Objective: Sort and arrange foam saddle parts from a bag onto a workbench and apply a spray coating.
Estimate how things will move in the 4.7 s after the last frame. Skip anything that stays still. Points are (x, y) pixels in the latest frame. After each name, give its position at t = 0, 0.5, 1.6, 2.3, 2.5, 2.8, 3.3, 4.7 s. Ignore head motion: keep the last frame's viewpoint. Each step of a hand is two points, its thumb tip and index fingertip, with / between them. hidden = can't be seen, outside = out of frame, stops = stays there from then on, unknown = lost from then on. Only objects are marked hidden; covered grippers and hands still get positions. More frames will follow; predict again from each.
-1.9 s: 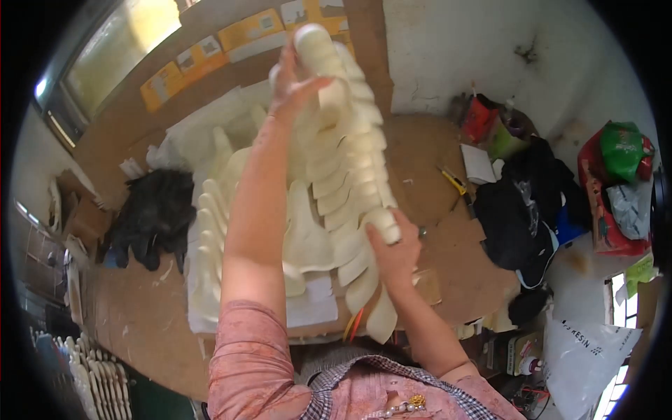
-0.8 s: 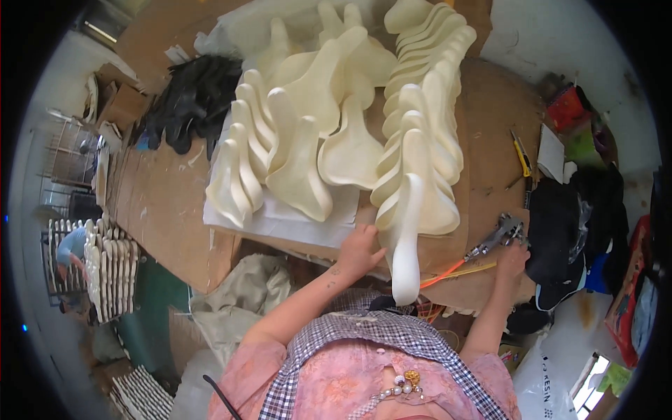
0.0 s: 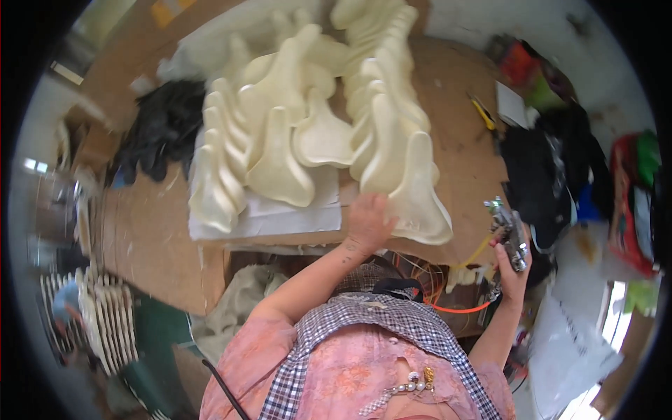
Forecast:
metal spray gun: (510, 233) (426, 413) (556, 416) outside (151, 391) (124, 331) (106, 278) (79, 236)
cream foam saddle: (418, 199) (408, 172) (390, 145) (274, 165) (293, 180) (171, 150) (136, 213) (136, 213)
cream foam saddle: (213, 197) (213, 197) (213, 197) (213, 197) (213, 197) (213, 197) (248, 190) hidden
left hand: (397, 218)/(388, 198) (378, 199)/(373, 183) (383, 178)/(369, 158) (259, 207)/(254, 192) (259, 219)/(257, 204) (170, 193)/(179, 179) (218, 206)/(216, 187) (202, 153)/(209, 149)
right hand: (499, 248)/(514, 222) (445, 359)/(466, 331) (502, 334)/(520, 296) (410, 324)/(424, 275) (369, 343)/(392, 287) (313, 348)/(337, 308) (232, 312)/(244, 278) (218, 285)/(226, 252)

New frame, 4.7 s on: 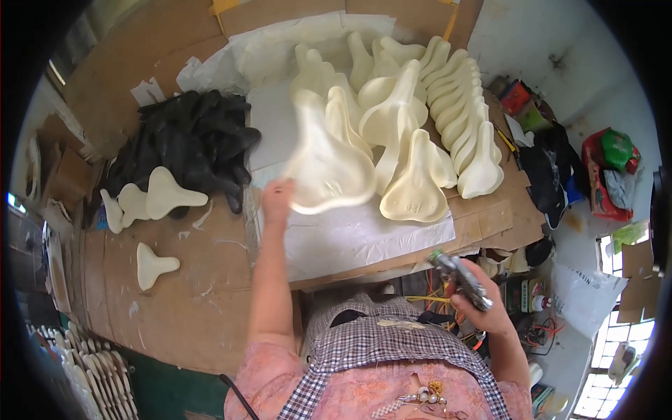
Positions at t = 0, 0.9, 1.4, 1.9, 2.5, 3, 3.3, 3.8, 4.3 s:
metal spray gun: (462, 278) (484, 242) (484, 252) (510, 287) (529, 272) (549, 255) (545, 254) (532, 256) (529, 248)
cream foam saddle: hidden (330, 148) (303, 143) hidden hidden hidden hidden hidden hidden
cream foam saddle: hidden (380, 155) (380, 155) (380, 155) (391, 156) (365, 155) (365, 157) (365, 158) hidden
cream foam saddle: (441, 166) (441, 166) (441, 166) (441, 166) (441, 166) (433, 161) (430, 142) hidden hidden
left hand: (287, 176)/(287, 173) (303, 156)/(295, 151) (271, 165)/(267, 164) (377, 205)/(376, 186) (387, 165)/(377, 160) (395, 180)/(391, 156) (382, 171)/(364, 149) (346, 173)/(339, 164) (342, 127)/(334, 113)
right hand: (455, 298)/(462, 260) (468, 269)/(477, 227) (478, 280)/(480, 240) (507, 304)/(508, 277) (527, 292)/(527, 262) (547, 270)/(544, 245) (547, 272)/(540, 243) (526, 278)/(530, 244) (520, 263)/(524, 237)

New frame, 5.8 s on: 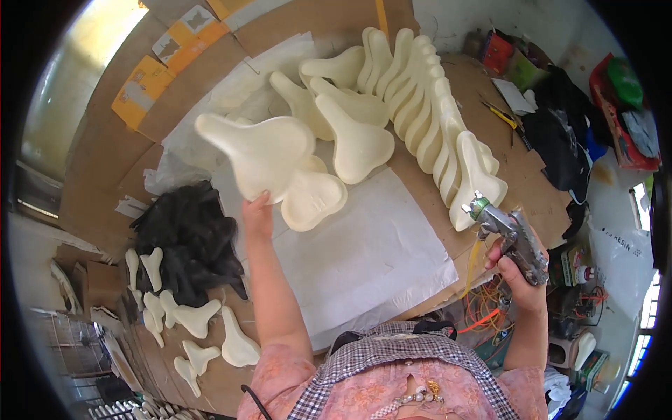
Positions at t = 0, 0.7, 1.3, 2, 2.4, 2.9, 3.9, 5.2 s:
metal spray gun: (509, 235) (441, 292) (419, 263) (397, 203) (366, 212) (393, 209) (450, 162) (419, 187)
cream foam saddle: hidden (179, 195) (175, 252) (175, 252) (175, 252) (175, 252) hidden hidden
cream foam saddle: hidden (305, 204) (188, 212) hidden hidden hidden hidden hidden
cream foam saddle: hidden hidden (285, 178) (133, 241) hidden hidden hidden hidden
cream foam saddle: hidden hidden hidden (273, 157) (209, 163) hidden hidden hidden
cream foam saddle: hidden hidden hidden (196, 160) (196, 160) (237, 151) hidden hidden
cream foam saddle: hidden (297, 105) (297, 105) (297, 105) (297, 105) (297, 105) (297, 105) (257, 134)
left hand: (271, 190)/(261, 173) (201, 230)/(206, 213) (216, 239)/(223, 223) (205, 210)/(214, 197) (218, 195)/(221, 191) (237, 178)/(236, 181) (244, 158)/(250, 149) (255, 166)/(253, 161)
right hand: (499, 264)/(504, 219) (439, 317)/(439, 279) (413, 288)/(416, 247) (383, 239)/(390, 194) (360, 237)/(363, 200) (385, 237)/(394, 197) (438, 187)/(448, 153) (412, 205)/(420, 175)

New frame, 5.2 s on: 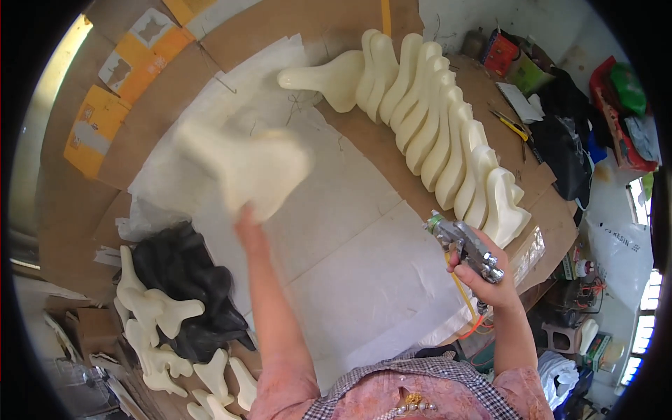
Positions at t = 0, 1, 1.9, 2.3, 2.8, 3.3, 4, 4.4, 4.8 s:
metal spray gun: (466, 247) (464, 238) (577, 345) (597, 315) (600, 288) (611, 283) (589, 292) (611, 257) (603, 229)
cream foam saddle: (331, 80) (302, 142) hidden hidden hidden hidden hidden hidden hidden
cream foam saddle: (505, 210) (505, 210) (509, 230) (500, 238) hidden hidden hidden hidden hidden
cream foam saddle: hidden hidden hidden hidden hidden hidden (442, 161) (178, 348) hidden
cream foam saddle: hidden hidden hidden hidden hidden hidden hidden (444, 151) (253, 280)
left hand: (256, 205)/(251, 197) (284, 170)/(279, 168) (471, 250)/(462, 232) (450, 252)/(440, 243) (468, 235)/(458, 224) (417, 214)/(396, 204) (421, 186)/(414, 183) (368, 182)/(363, 168) (333, 211)/(334, 197)
right hand: (461, 270)/(465, 230) (460, 268)/(458, 229) (569, 362)/(578, 333) (594, 330)/(599, 301) (596, 305)/(597, 277) (605, 301)/(608, 270) (585, 310)/(587, 276) (604, 278)/(604, 241) (601, 250)/(595, 217)

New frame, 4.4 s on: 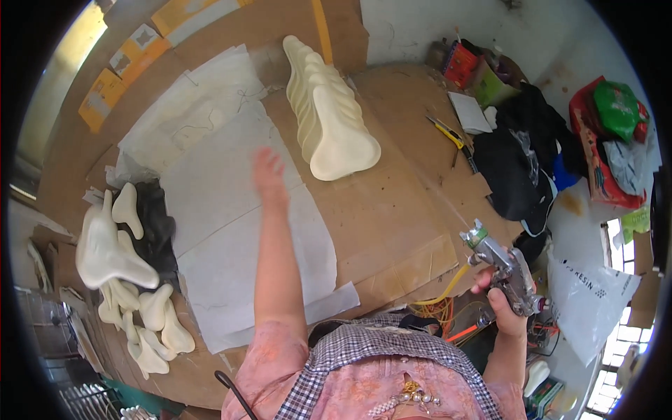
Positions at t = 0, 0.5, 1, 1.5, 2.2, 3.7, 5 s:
metal spray gun: (504, 268) (495, 230) (473, 211) (455, 197) (449, 169) (426, 159) hidden
cream foam saddle: (342, 143) (139, 192) hidden hidden hidden hidden hidden
cream foam saddle: hidden (341, 123) (201, 115) hidden hidden hidden hidden
cream foam saddle: hidden hidden (332, 115) (235, 99) hidden hidden hidden
left hand: (263, 161)/(266, 151) (224, 176)/(229, 167) (242, 147)/(251, 138) (252, 133)/(257, 127) (233, 119)/(235, 111) (278, 103)/(276, 98) (301, 413)/(302, 411)
right hand: (486, 290)/(496, 246) (483, 254)/(487, 216) (463, 237)/(470, 202) (445, 216)/(451, 189) (436, 195)/(447, 156) (415, 176)/(425, 151) (346, 195)/(335, 180)

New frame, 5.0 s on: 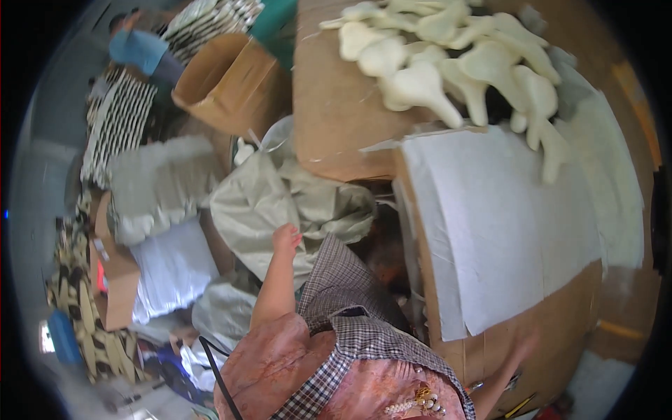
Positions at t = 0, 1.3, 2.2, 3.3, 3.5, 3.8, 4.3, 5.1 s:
pale green woven sack: (289, 210) (263, 235) stops
nested stack of cream foam saddles: hidden hidden (248, 248) (269, 245) (270, 247) (271, 250) (265, 247) (219, 219)
left hand: (291, 223)/(292, 222) (271, 240)/(264, 236) (258, 283)/(256, 288) (295, 268)/(292, 277) (306, 265)/(301, 272) (304, 274)/(306, 279) (286, 259)/(291, 268) (259, 257)/(244, 256)
right hand: (519, 327)/(533, 321) (268, 224)/(266, 227) (233, 237)/(231, 233) (241, 244)/(236, 242) (241, 242)/(234, 240) (238, 247)/(230, 245) (238, 243)/(230, 243) (215, 212)/(201, 204)

